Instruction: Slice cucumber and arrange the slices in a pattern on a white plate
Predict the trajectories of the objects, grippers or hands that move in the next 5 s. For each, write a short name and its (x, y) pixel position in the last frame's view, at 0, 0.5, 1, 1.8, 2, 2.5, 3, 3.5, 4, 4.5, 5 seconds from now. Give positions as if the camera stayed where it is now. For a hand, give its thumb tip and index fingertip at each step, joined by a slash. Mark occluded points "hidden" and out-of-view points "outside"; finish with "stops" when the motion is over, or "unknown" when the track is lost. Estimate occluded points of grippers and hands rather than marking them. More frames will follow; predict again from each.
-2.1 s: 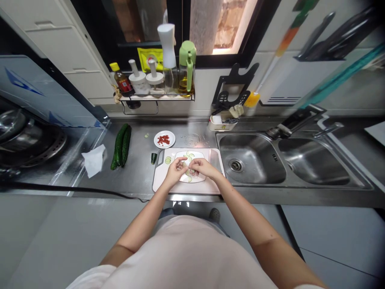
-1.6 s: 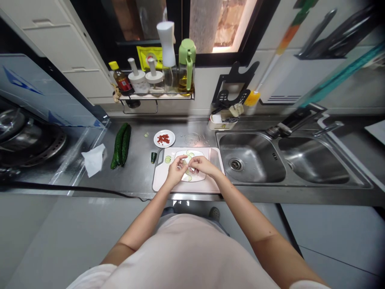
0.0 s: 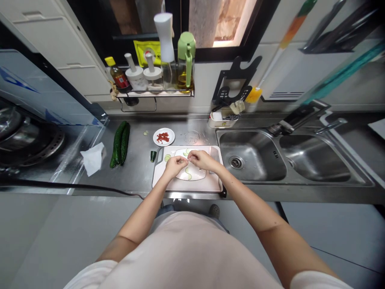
thin cucumber slice: (188, 161) (188, 168) (188, 172) stops
left hand: (187, 162)/(187, 161) (186, 170)/(186, 169) (186, 173)/(186, 173) (185, 172)/(185, 173) (185, 172)/(185, 173) (185, 171)/(185, 172) (188, 171)/(185, 172) stops
right hand: (193, 159)/(189, 160) (192, 168)/(190, 168) (192, 170)/(190, 171) (191, 170)/(191, 172) (191, 170)/(191, 171) (194, 169)/(194, 169) (194, 172)/(194, 172) (195, 172)/(194, 172) (192, 171)/(189, 172) stops

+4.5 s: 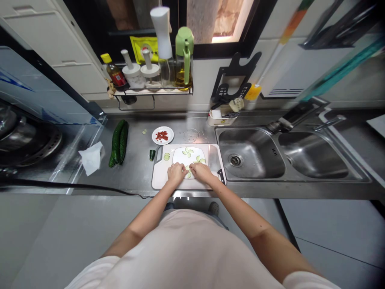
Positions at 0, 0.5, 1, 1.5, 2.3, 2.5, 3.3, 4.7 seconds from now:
thin cucumber slice: hidden (166, 157) (166, 157) (165, 156) (183, 155) (184, 157) (182, 155) (182, 151)
left hand: (187, 170)/(184, 171) (187, 168)/(183, 170) (168, 158)/(165, 156) (166, 158)/(166, 156) (185, 158)/(181, 154) (181, 153)/(181, 162) (183, 155)/(182, 154) (183, 153)/(182, 147)
right hand: (192, 169)/(191, 170) (193, 169)/(191, 168) (194, 169)/(192, 168) (195, 169)/(193, 168) (187, 157)/(186, 159) (188, 157)/(186, 158) (186, 157)/(184, 157) (185, 153)/(185, 155)

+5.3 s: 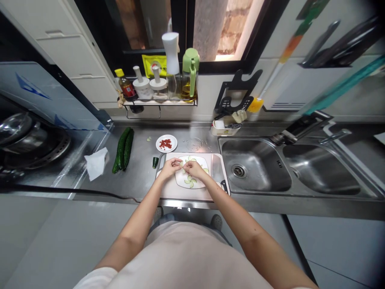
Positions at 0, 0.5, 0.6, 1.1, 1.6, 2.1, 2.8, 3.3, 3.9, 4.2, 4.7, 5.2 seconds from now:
left hand: (183, 167)/(182, 161) (179, 167)/(180, 164) (178, 167)/(180, 164) (179, 168)/(181, 163) (180, 167)/(181, 166) (180, 167)/(181, 166) (180, 167)/(181, 166) (169, 164)/(171, 162) (180, 168)/(181, 165) (180, 168)/(181, 165) (180, 167)/(182, 167) (170, 164)/(168, 162)

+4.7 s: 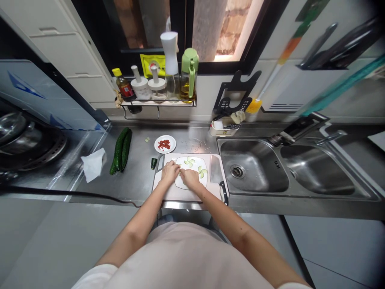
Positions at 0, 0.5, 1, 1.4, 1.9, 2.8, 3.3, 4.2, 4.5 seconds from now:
thin cucumber slice: (169, 164) (169, 164) (169, 164) (167, 162) (181, 161) (184, 161) (181, 166) stops
left hand: (179, 168)/(180, 168) (169, 165)/(167, 163) (169, 166)/(168, 163) (169, 163)/(168, 160) (182, 165)/(179, 158) (184, 164)/(182, 158) (179, 168)/(178, 167) stops
right hand: (181, 173)/(182, 172) (184, 171)/(184, 171) (185, 171)/(184, 170) (184, 170)/(184, 168) (184, 162)/(182, 160) (188, 161)/(187, 162) (184, 165)/(183, 166) stops

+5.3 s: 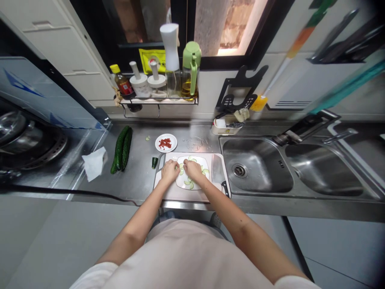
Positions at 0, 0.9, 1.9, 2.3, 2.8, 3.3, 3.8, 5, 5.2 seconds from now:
small red chili piece: hidden hidden hidden hidden hidden hidden (162, 146) (182, 151) (186, 153)
left hand: (178, 168)/(178, 167) (180, 168)/(176, 165) (180, 168)/(176, 164) (180, 168)/(176, 164) (180, 168)/(179, 166) (177, 163)/(177, 162) (162, 148)/(161, 149) (183, 150)/(182, 150) (187, 153)/(185, 153)
right hand: (185, 165)/(185, 164) (187, 167)/(189, 165) (187, 167)/(189, 166) (188, 167)/(190, 167) (186, 174)/(189, 175) (194, 173)/(196, 176) (200, 172)/(201, 176) (200, 166)/(200, 169) (199, 159)/(198, 160)

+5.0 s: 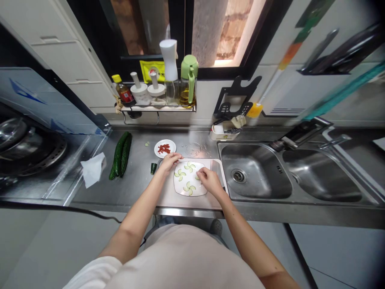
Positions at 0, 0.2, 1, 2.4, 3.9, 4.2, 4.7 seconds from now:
small red chili piece: (180, 157) (184, 159) (189, 159) (189, 164) stops
left hand: (181, 156)/(181, 156) (185, 159)/(183, 159) (189, 160)/(188, 156) (187, 166)/(189, 163) stops
right hand: (198, 172)/(198, 175) (197, 165)/(196, 166) (192, 161)/(191, 163) (192, 166)/(191, 166) stops

